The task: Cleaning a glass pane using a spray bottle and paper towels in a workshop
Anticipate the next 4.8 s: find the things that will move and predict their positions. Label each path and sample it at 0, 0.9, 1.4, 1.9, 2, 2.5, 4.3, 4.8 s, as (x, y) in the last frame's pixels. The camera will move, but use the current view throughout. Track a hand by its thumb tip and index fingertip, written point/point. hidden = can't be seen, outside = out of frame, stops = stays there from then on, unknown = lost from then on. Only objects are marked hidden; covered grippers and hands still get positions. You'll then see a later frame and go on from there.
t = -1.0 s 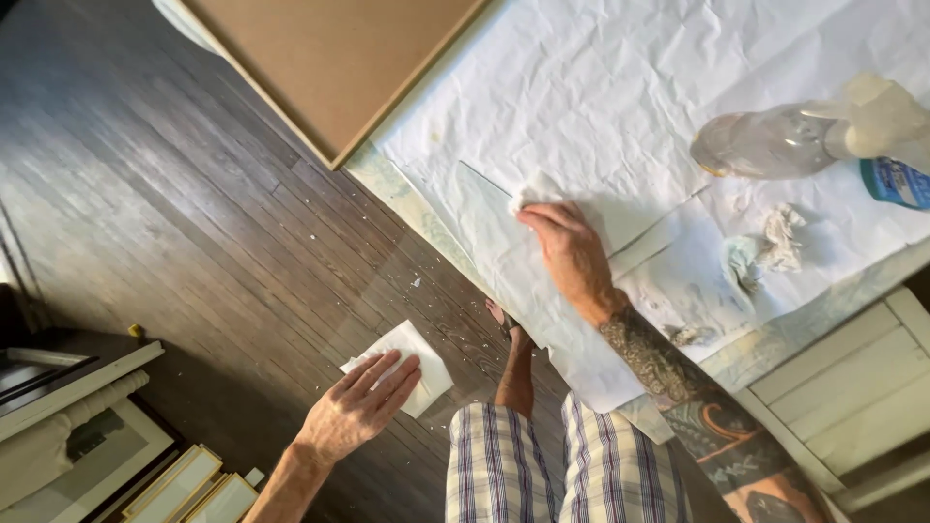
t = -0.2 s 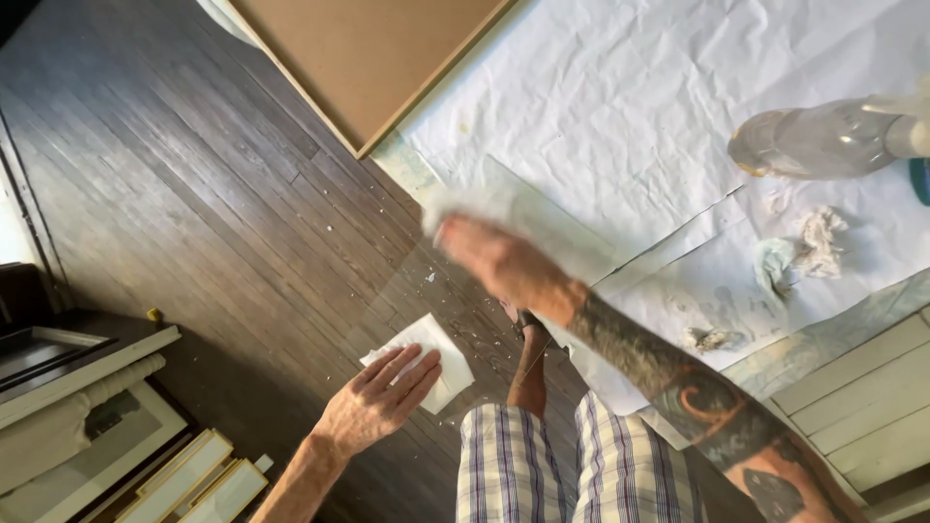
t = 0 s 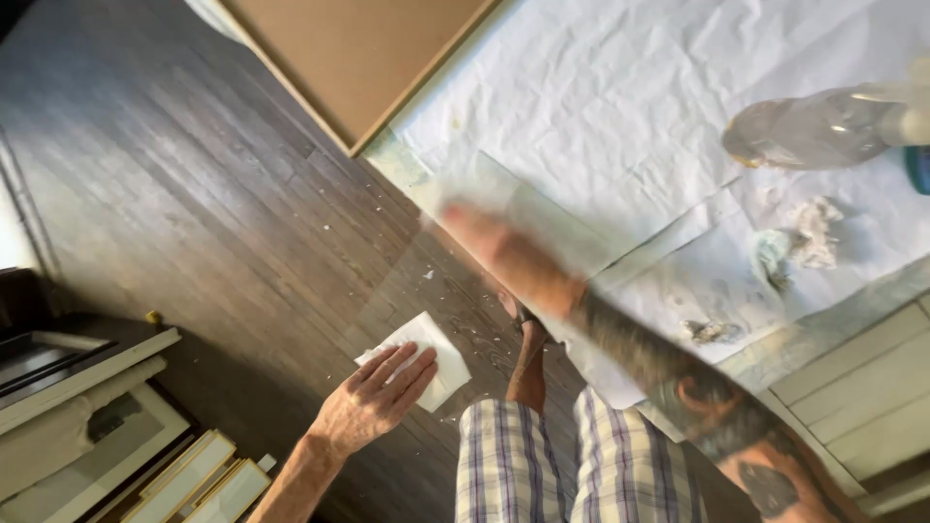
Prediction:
clear glass pane: (477, 292) (482, 301) (479, 301) (470, 297) (469, 292) (470, 290) (277, 334) outside
folded white paper towel: (420, 360) (421, 361) (420, 362) (413, 363) (412, 357) (410, 355) (230, 494) outside
crumpled white paper towel: (453, 203) (610, 242) (605, 253) (491, 400) (533, 327) (495, 369) hidden hidden
left hand: (417, 374)/(435, 366) (409, 374)/(433, 367) (411, 377)/(428, 369) (405, 377)/(422, 367) (404, 379)/(422, 368) (404, 381)/(422, 369) outside/(232, 488) outside
right hand: (471, 233)/(451, 206) (593, 305)/(566, 269) (585, 310)/(563, 293) (505, 402)/(487, 397) (543, 347)/(524, 341) (501, 393)/(492, 393) unknown

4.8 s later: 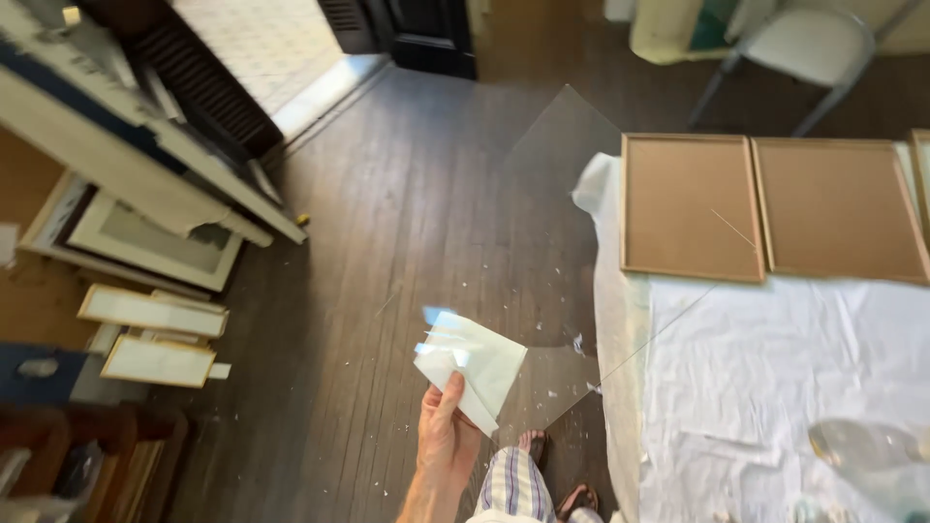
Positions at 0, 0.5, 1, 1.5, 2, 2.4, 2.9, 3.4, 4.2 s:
clear glass pane: (546, 264) (388, 286) (349, 315) (369, 267) (396, 329) (433, 318) (452, 327) (530, 250) (314, 300)
folded white paper towel: (471, 366) (363, 441) (340, 467) (363, 473) (370, 481) (399, 464) (432, 460) (465, 431) (364, 416)
crumpled white paper towel: hidden outside (504, 388) (500, 343) (516, 352) (528, 367) (559, 360) (632, 325) (557, 260)
left hand: (457, 377)/(463, 358) (351, 465)/(353, 432) (334, 502)/(337, 456) (374, 502)/(381, 468) outside/(390, 470) (379, 493)/(402, 458) (429, 478)/(432, 452) (455, 472)/(466, 422) (359, 457)/(346, 383)

